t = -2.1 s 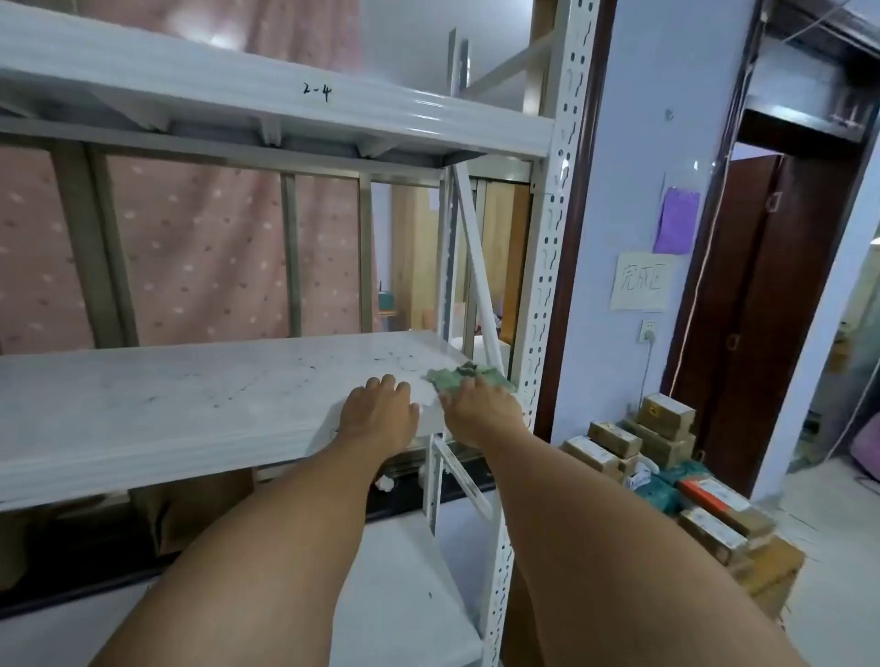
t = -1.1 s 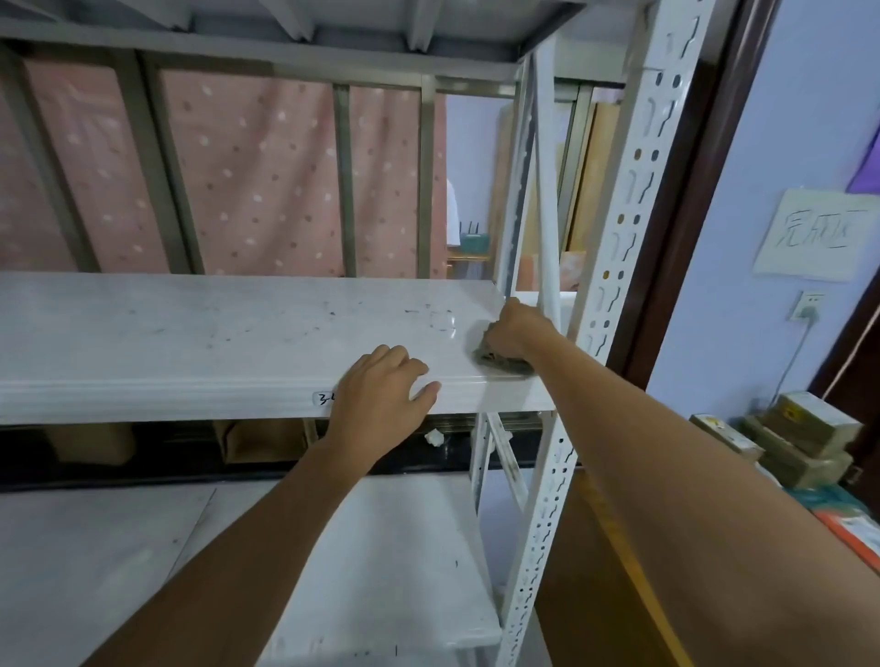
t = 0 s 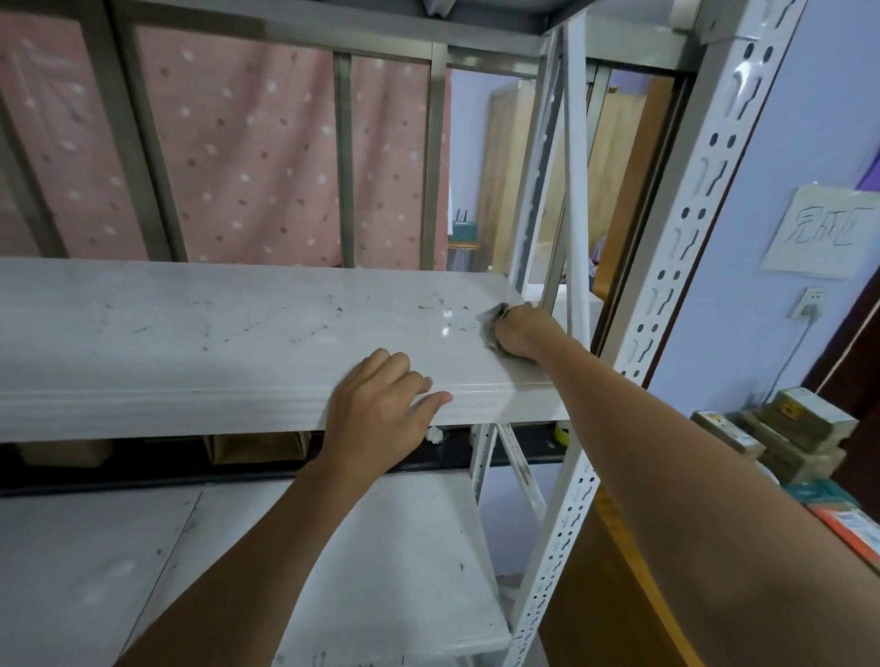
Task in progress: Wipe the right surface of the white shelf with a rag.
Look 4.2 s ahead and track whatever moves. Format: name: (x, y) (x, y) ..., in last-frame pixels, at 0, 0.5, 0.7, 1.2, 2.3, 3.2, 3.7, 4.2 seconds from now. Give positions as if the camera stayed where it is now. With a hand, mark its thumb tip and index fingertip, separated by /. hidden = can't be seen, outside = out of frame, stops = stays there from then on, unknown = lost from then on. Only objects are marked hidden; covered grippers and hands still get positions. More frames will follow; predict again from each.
green rag: (498, 326) (447, 337) (435, 359) (506, 347) (430, 313) (469, 323) (430, 292) (372, 291)
left hand: (444, 384)/(420, 387) (442, 383)/(420, 389) (441, 383)/(420, 390) (443, 383)/(421, 388) (436, 375)/(410, 396) (397, 384)/(378, 383) (382, 383)/(336, 385) (383, 384)/(336, 389)
right hand: (506, 329)/(506, 334) (459, 329)/(466, 330) (446, 349)/(439, 331) (512, 342)/(527, 356) (420, 303)/(415, 312) (474, 302)/(465, 331) (435, 280)/(436, 288) (365, 279)/(361, 295)

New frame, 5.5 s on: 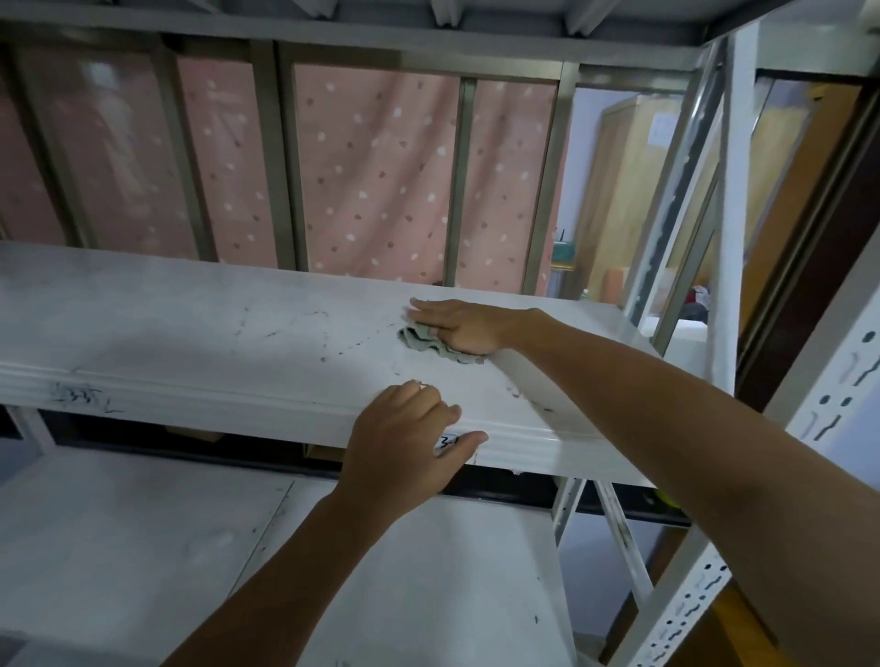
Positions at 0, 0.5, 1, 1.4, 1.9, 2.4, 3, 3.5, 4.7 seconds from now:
green rag: (433, 342) (542, 329) (595, 379) (520, 390) (423, 372) (384, 377) (436, 329) (347, 340) (308, 308)
left hand: (478, 423)/(449, 413) (474, 422)/(447, 410) (459, 427)/(448, 411) (398, 410)/(379, 404) (328, 402)/(306, 395) (307, 402)/(298, 395) (305, 388)/(288, 403) (304, 392)/(289, 404) (249, 384)/(236, 396)
right hand: (435, 327)/(414, 308) (555, 323)/(544, 315) (613, 368)/(611, 361) (544, 386)/(561, 380) (436, 365)/(456, 361) (409, 367)/(423, 361) (443, 321)/(456, 318) (360, 333)/(349, 325) (320, 302)/(306, 298)

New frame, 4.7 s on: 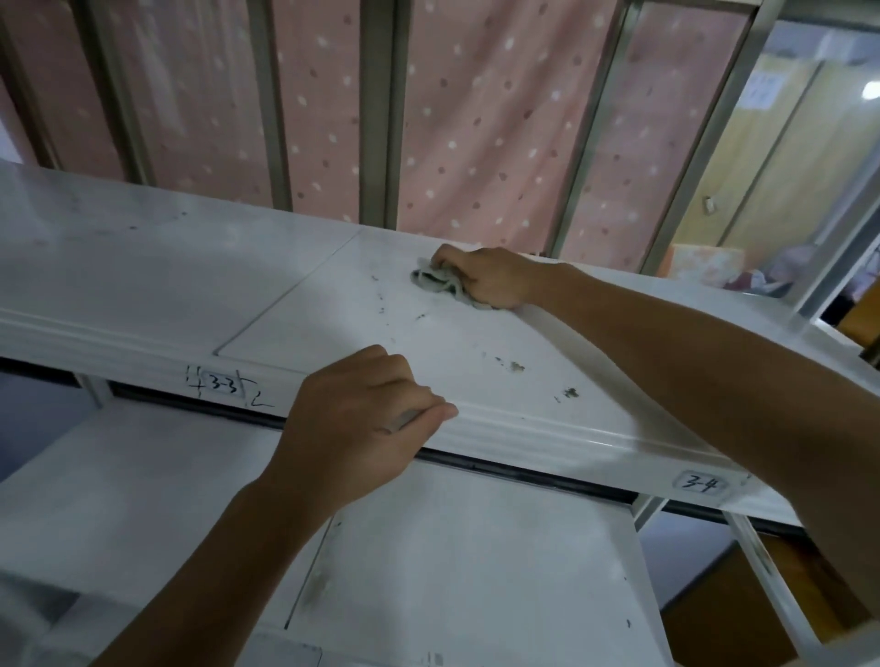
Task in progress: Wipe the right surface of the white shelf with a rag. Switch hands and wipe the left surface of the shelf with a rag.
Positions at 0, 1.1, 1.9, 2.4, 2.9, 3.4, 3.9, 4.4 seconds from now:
green rag: (441, 282) (405, 256) (365, 338) (422, 340) (393, 334) (424, 327) (555, 372) (678, 535)
left hand: (448, 390)/(425, 403) (426, 412)/(434, 399) (370, 380)/(346, 389) (418, 321)/(437, 307) (390, 314)/(392, 302) (504, 300)/(471, 300) (629, 419)/(603, 369) (657, 556)/(708, 572)
right hand: (459, 276)/(437, 268) (422, 259)/(417, 247) (395, 328)/(351, 323) (523, 299)/(505, 294) (694, 370)/(680, 379) (744, 346)/(702, 377) (789, 331)/(717, 363) (863, 341)/(777, 379)

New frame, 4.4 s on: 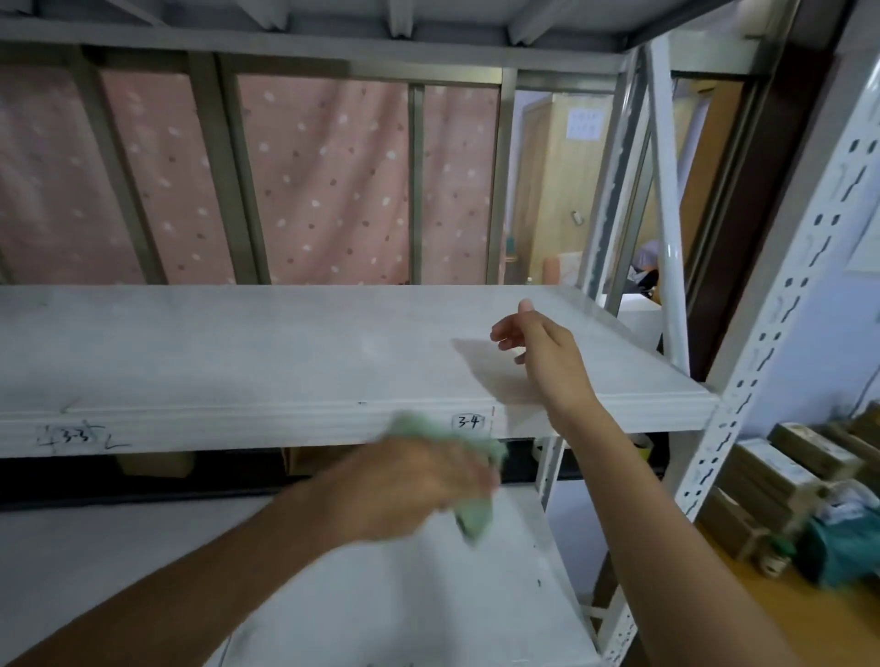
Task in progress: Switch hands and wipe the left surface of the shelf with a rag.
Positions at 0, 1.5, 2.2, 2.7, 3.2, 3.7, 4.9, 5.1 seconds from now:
green rag: (454, 461) (646, 378) (657, 398) (479, 370) (336, 345) (358, 409) (422, 345) (350, 371)
left hand: (438, 478)/(479, 481) (618, 353)/(639, 343) (564, 371)/(552, 376) (424, 412)/(419, 418) (283, 405)/(280, 409) (329, 400)/(325, 383) (326, 364)/(327, 373) (307, 372)/(305, 383)
right hand: (526, 301)/(496, 337) (644, 343)/(658, 337) (671, 348)/(664, 349) (494, 356)/(496, 351) (313, 386)/(329, 367) (336, 381)/(363, 374) (410, 338)/(418, 318) (344, 356)/(352, 354)

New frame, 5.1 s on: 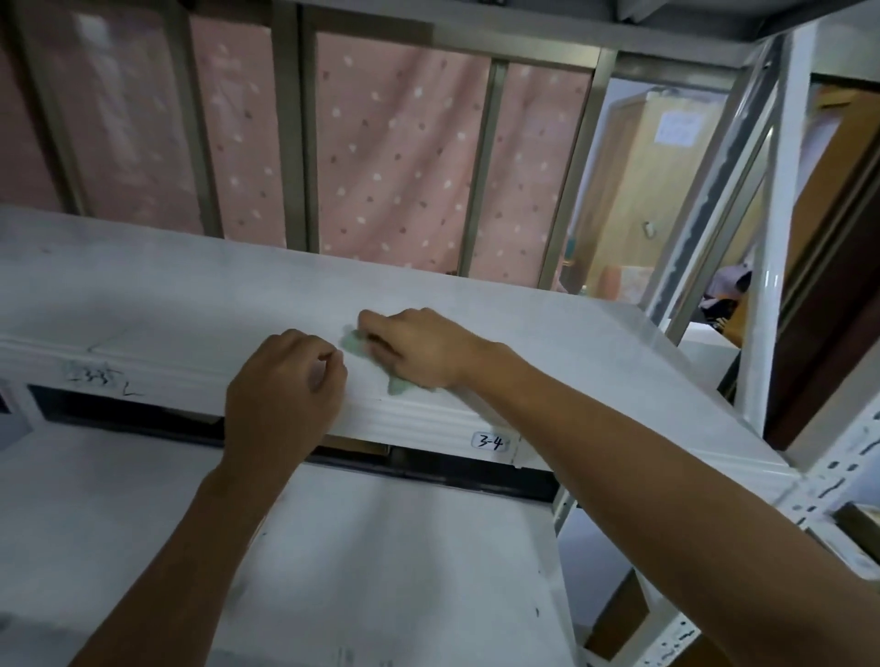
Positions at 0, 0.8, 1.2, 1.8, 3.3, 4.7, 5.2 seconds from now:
green rag: (374, 360) (607, 339) (542, 304) (352, 277) (93, 343) (58, 306) (149, 270)
left hand: (327, 355)/(324, 366) (465, 361)/(441, 377) (459, 361)/(444, 357) (238, 323)/(231, 356) outside outside outside
right hand: (370, 343)/(379, 343) (620, 325)/(626, 307) (548, 288)/(552, 275) (342, 266)/(349, 261) (90, 302)/(102, 301) (63, 276)/(80, 266) (141, 248)/(166, 233)

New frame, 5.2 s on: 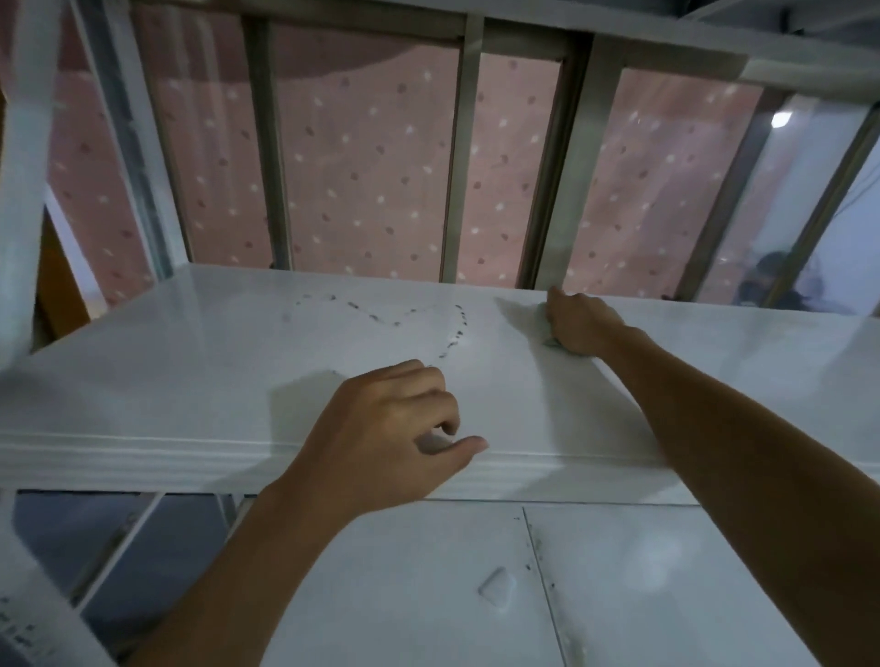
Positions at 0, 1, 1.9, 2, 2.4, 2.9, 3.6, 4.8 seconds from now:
green rag: (553, 341) (534, 309) (405, 341) (393, 350) (345, 403) (427, 385) (389, 300) (277, 386)
left hand: (484, 432)/(438, 435) (489, 429)/(456, 429) (362, 437)/(325, 446) (349, 440)/(309, 444) (295, 433)/(253, 433) (289, 389)/(236, 435) (263, 370)/(213, 442) (176, 349)/(214, 429)
right hand: (554, 320)/(559, 299) (531, 284)/(536, 280) (403, 322)/(408, 322) (389, 336)/(397, 335) (353, 388)/(360, 386) (416, 358)/(420, 358) (384, 280)/(398, 280) (268, 372)/(272, 371)

